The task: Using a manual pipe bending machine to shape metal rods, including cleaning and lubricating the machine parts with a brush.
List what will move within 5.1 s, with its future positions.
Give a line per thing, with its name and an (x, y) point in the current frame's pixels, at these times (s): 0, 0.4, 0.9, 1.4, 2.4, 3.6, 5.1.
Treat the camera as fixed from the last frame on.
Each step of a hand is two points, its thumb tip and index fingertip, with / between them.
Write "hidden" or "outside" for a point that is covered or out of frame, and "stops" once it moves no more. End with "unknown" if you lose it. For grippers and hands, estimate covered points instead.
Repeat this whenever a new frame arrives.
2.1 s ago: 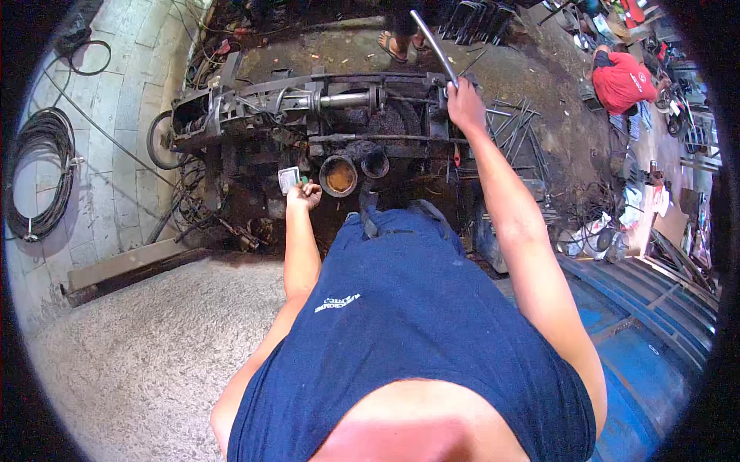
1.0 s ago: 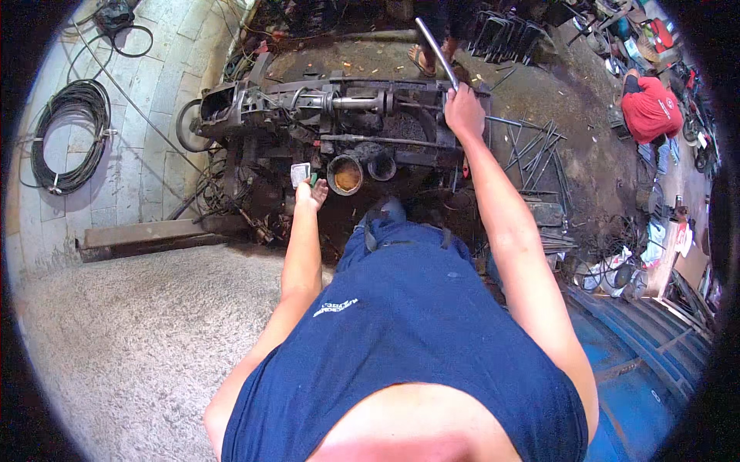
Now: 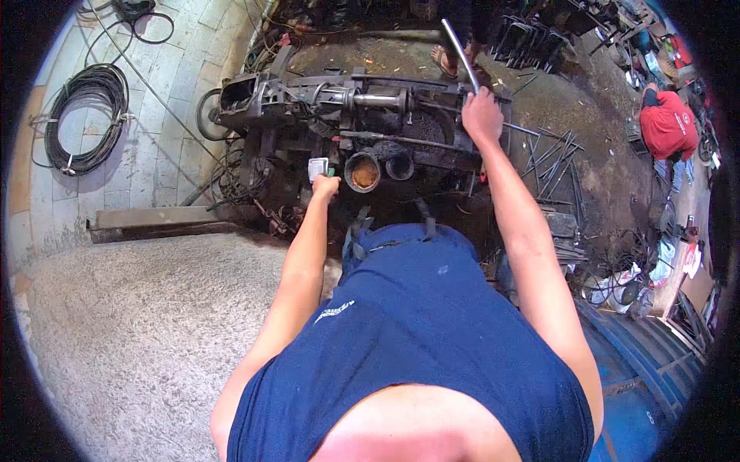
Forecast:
long steel lever bar: (476, 90) (476, 89) (476, 89) (479, 106) stops
small brush with red-tipped wooden handle: (483, 174) (483, 174) (483, 174) (484, 168) (467, 176) (431, 140) (428, 103)
right hand: (472, 95)/(482, 96) (472, 94)/(482, 93) (469, 95)/(480, 85) (472, 172)/(481, 172) (465, 189)/(468, 191) (434, 155)/(436, 154) (422, 124)/(432, 111)

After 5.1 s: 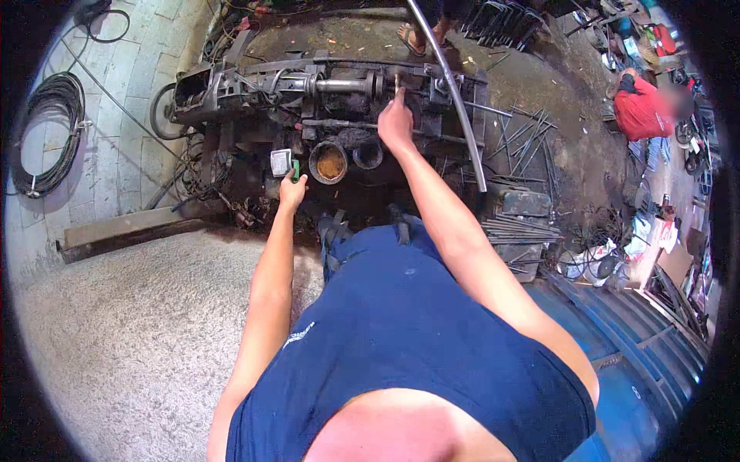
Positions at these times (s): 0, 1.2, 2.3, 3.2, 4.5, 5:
small brush with red-tipped wooden handle: (398, 88) (403, 134) (393, 138) (383, 132) (403, 104) (385, 126)
right hand: (391, 110)/(402, 95) (403, 145)/(408, 131) (394, 157)/(401, 144) (386, 149)/(391, 137) (402, 124)/(408, 112) (382, 141)/(391, 126)

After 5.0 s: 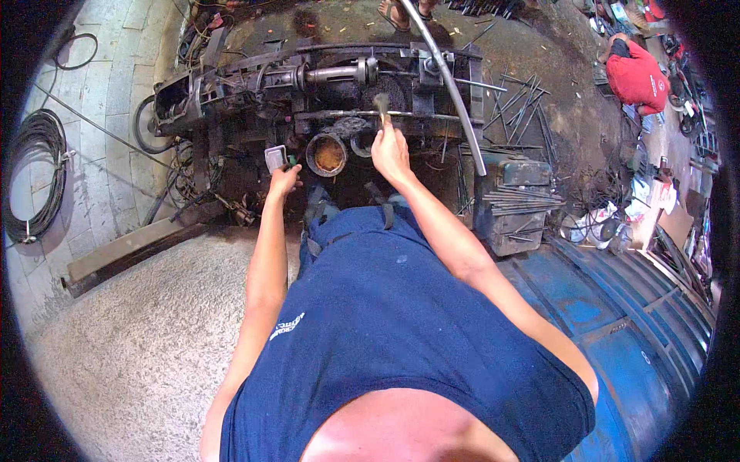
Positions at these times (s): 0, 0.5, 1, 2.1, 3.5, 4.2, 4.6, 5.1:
long steel lever bar: (449, 79) (449, 79) (449, 79) (436, 80) (440, 72) (422, 41) (420, 37) (420, 34)
small brush with red-tipped wooden handle: (383, 114) (384, 115) (389, 114) (459, 144) stops
right hand: (381, 129)/(388, 111) (380, 126)/(387, 107) (389, 128)/(391, 111) (481, 152)/(460, 148) (439, 50)/(447, 42) (410, 37)/(416, 14) (410, 41)/(401, 18) (411, 43)/(403, 16)

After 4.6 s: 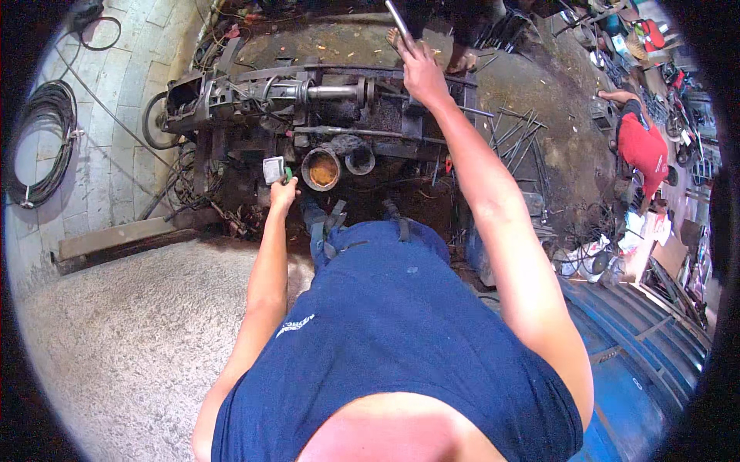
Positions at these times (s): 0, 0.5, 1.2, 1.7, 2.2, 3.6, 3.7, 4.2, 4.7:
right hand: (408, 64)/(401, 42) (409, 66)/(404, 40) (422, 85)/(421, 62) (416, 83)/(421, 59) (416, 82)/(420, 58) (407, 61)/(419, 69) stops

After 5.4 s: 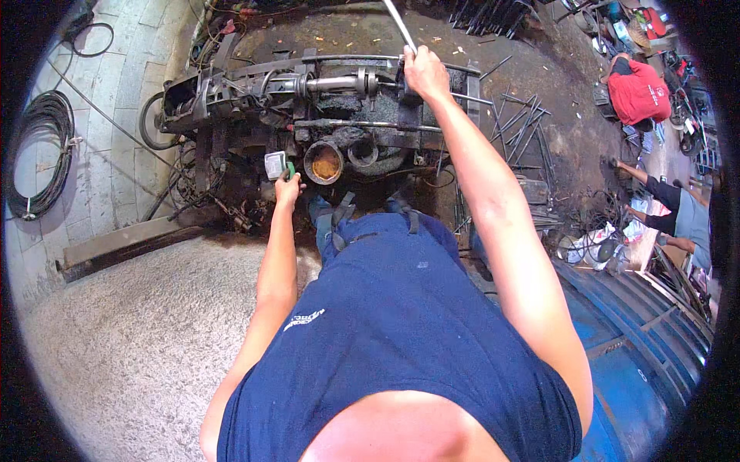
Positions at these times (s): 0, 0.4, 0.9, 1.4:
long steel lever bar: (416, 55) (417, 61) (425, 84) (425, 78)
right hand: (408, 49)/(420, 56) (407, 64)/(420, 55) (422, 92)/(434, 72) (417, 76)/(431, 64)

